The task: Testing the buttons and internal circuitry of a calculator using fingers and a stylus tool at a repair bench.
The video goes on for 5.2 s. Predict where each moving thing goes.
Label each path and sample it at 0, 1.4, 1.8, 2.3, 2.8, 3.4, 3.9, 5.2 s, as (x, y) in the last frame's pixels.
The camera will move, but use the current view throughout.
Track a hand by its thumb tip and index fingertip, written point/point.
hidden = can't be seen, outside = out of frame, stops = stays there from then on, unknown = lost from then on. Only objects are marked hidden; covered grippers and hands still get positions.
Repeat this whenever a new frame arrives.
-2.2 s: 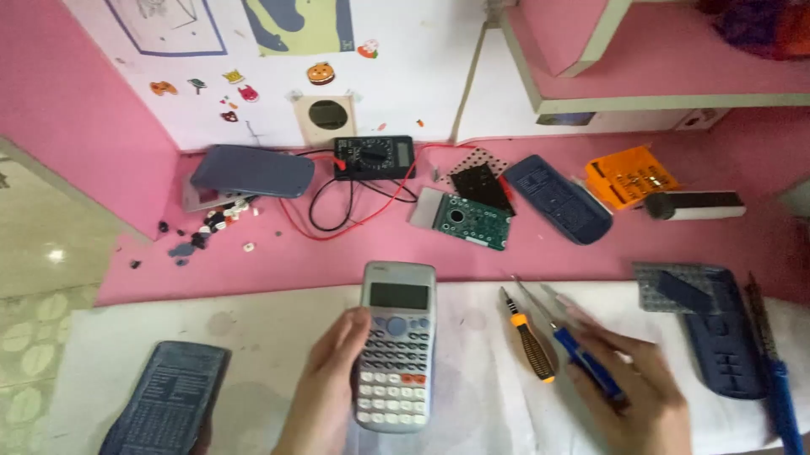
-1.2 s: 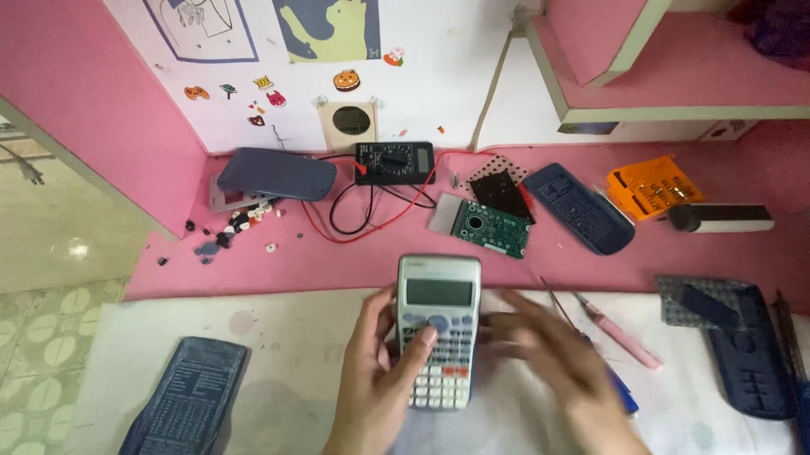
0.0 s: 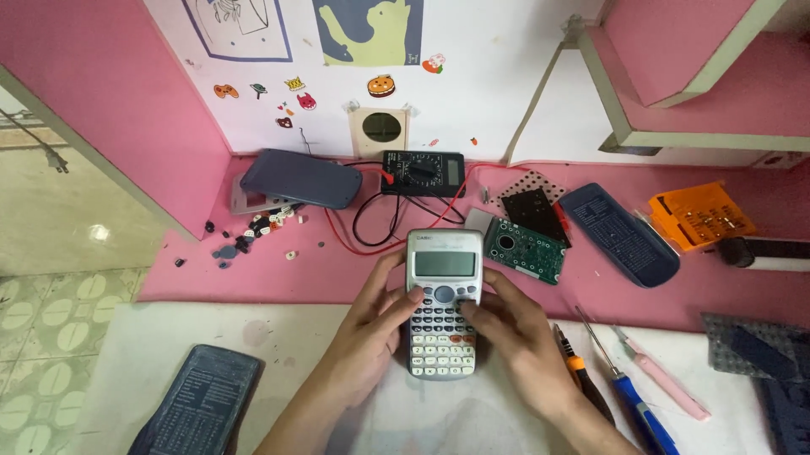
left hand: (418, 292)/(422, 251) (424, 321)/(422, 246) (428, 320)/(424, 246) (431, 320)/(428, 248) (427, 307)/(427, 247) (435, 347)/(423, 243) (440, 354)/(423, 238) (442, 356)/(430, 244)
right hand: (463, 311)/(455, 270) (457, 335)/(455, 267) (467, 317)/(459, 266) (477, 305)/(465, 272) (461, 319)/(461, 269) (456, 328)/(471, 248) (445, 346)/(487, 241) (459, 343)/(488, 241)

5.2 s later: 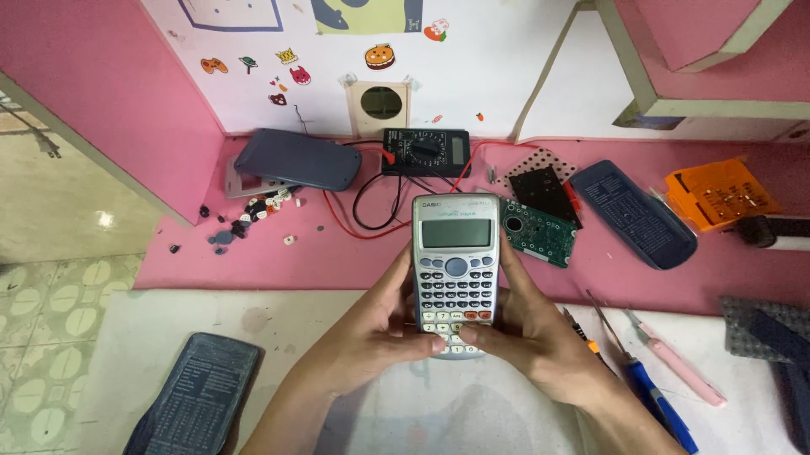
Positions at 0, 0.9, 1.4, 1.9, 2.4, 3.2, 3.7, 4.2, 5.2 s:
left hand: (446, 346)/(433, 227) (442, 356)/(435, 228) (443, 353)/(431, 224) (444, 355)/(433, 224) (444, 334)/(429, 227) (437, 314)/(425, 225) (439, 338)/(424, 228) (440, 338)/(425, 229) (438, 320)/(433, 229)
right hand: (464, 332)/(494, 222) (460, 345)/(485, 222) (459, 342)/(488, 223) (462, 335)/(487, 224) (466, 316)/(485, 222) (474, 304)/(477, 221) (471, 311)/(481, 223) (462, 320)/(478, 225) (465, 326)/(477, 241)

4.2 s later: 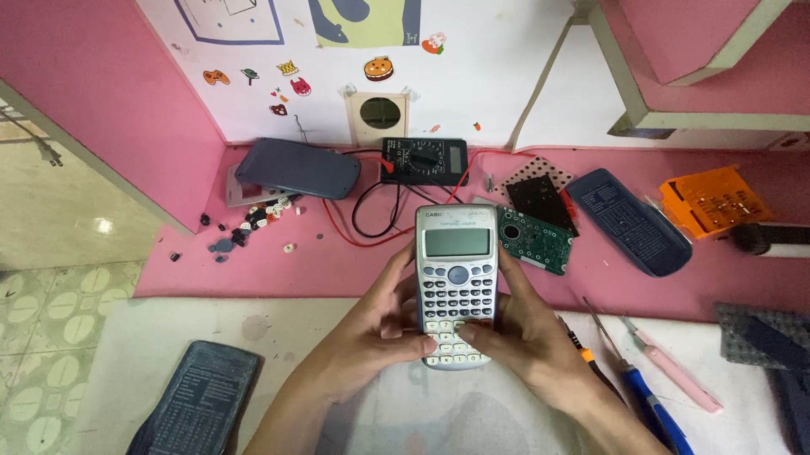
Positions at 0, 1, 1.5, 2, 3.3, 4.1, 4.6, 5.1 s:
silver scientific calculator: (457, 286) (458, 289) (461, 291) (455, 286) (454, 304) (447, 291) (429, 273) (438, 278)
pink stylus tool: (672, 367) (672, 367) (672, 367) (672, 367) (672, 367) (666, 360) (570, 264) (497, 277)
left hand: (438, 346)/(423, 237) (436, 328)/(431, 237) (436, 330)/(437, 240) (432, 324)/(425, 235) (433, 307)/(432, 249) (438, 261)/(470, 242) (392, 227)/(454, 229) (401, 232)/(455, 244)
right hand: (460, 328)/(475, 234) (462, 334)/(474, 250) (463, 335)/(472, 253) (475, 333)/(472, 240) (495, 308)/(472, 266) (678, 397)/(677, 368) (591, 291)/(597, 277) (502, 293)/(509, 272)

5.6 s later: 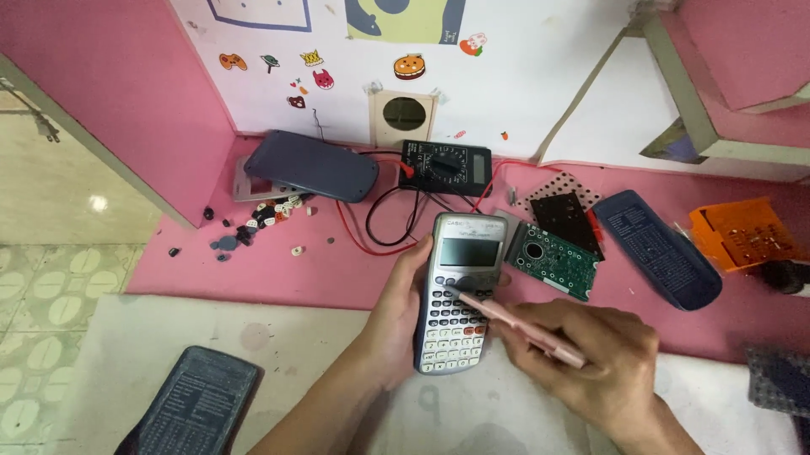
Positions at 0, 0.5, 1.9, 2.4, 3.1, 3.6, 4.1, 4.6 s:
silver scientific calculator: (461, 293) (464, 295) (476, 299) (476, 292) (472, 285) stops
pink stylus tool: (516, 325) (519, 330) (529, 334) (534, 346) (518, 331) (515, 338) (519, 341) (515, 353)
left hand: (428, 239)/(499, 268) (432, 239)/(499, 267) (447, 243)/(518, 260) (442, 233)/(514, 242) (438, 230)/(503, 237) stops
right hand: (501, 325)/(519, 314) (505, 326)/(519, 323) (506, 332)/(513, 310) (509, 335)/(502, 319) (505, 331)/(500, 312) (499, 332)/(494, 318) (503, 331)/(492, 314) (500, 341)/(494, 329)

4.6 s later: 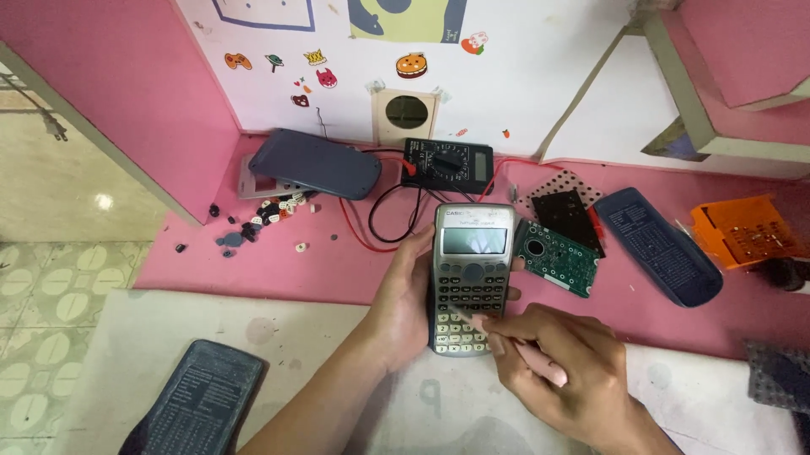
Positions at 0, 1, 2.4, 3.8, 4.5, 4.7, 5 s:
pink stylus tool: (509, 344) (509, 343) (547, 327) (549, 313) (590, 325) (578, 307) (572, 304)
left hand: (437, 226)/(505, 235) (433, 224)/(500, 230) (423, 225)/(489, 234) (491, 277)/(507, 262) (459, 247)/(488, 250) (452, 238)/(491, 249) (439, 228)/(496, 249)
right hand: (496, 334)/(490, 322) (497, 335)/(491, 323) (546, 306)/(554, 321) (507, 308)/(508, 298) (668, 284)/(583, 285) (611, 267)/(561, 306) (582, 267)/(552, 298)

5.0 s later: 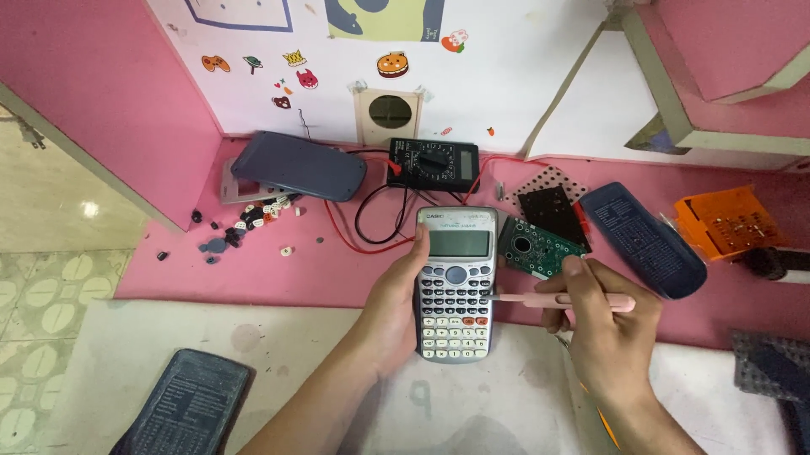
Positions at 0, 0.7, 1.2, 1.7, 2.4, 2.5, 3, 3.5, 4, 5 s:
pink stylus tool: (558, 300) (557, 307) (554, 295) (557, 294) (564, 296) (554, 298) (554, 298) (552, 306) (541, 314) (532, 333)
left hand: (423, 227)/(483, 247) (425, 227)/(478, 244) (420, 227)/(474, 239) (420, 226)/(468, 234) (416, 228)/(466, 236) (417, 231)/(462, 235) (422, 233)/(469, 240) stops
right hand: (567, 262)/(538, 294) (571, 268)/(538, 296) (568, 263)/(538, 287) (573, 262)/(540, 276) (569, 274)/(543, 274) (564, 276)/(542, 273) (560, 276)/(540, 279) (562, 281)/(538, 285) (549, 291)/(547, 324) (532, 306)/(583, 365)

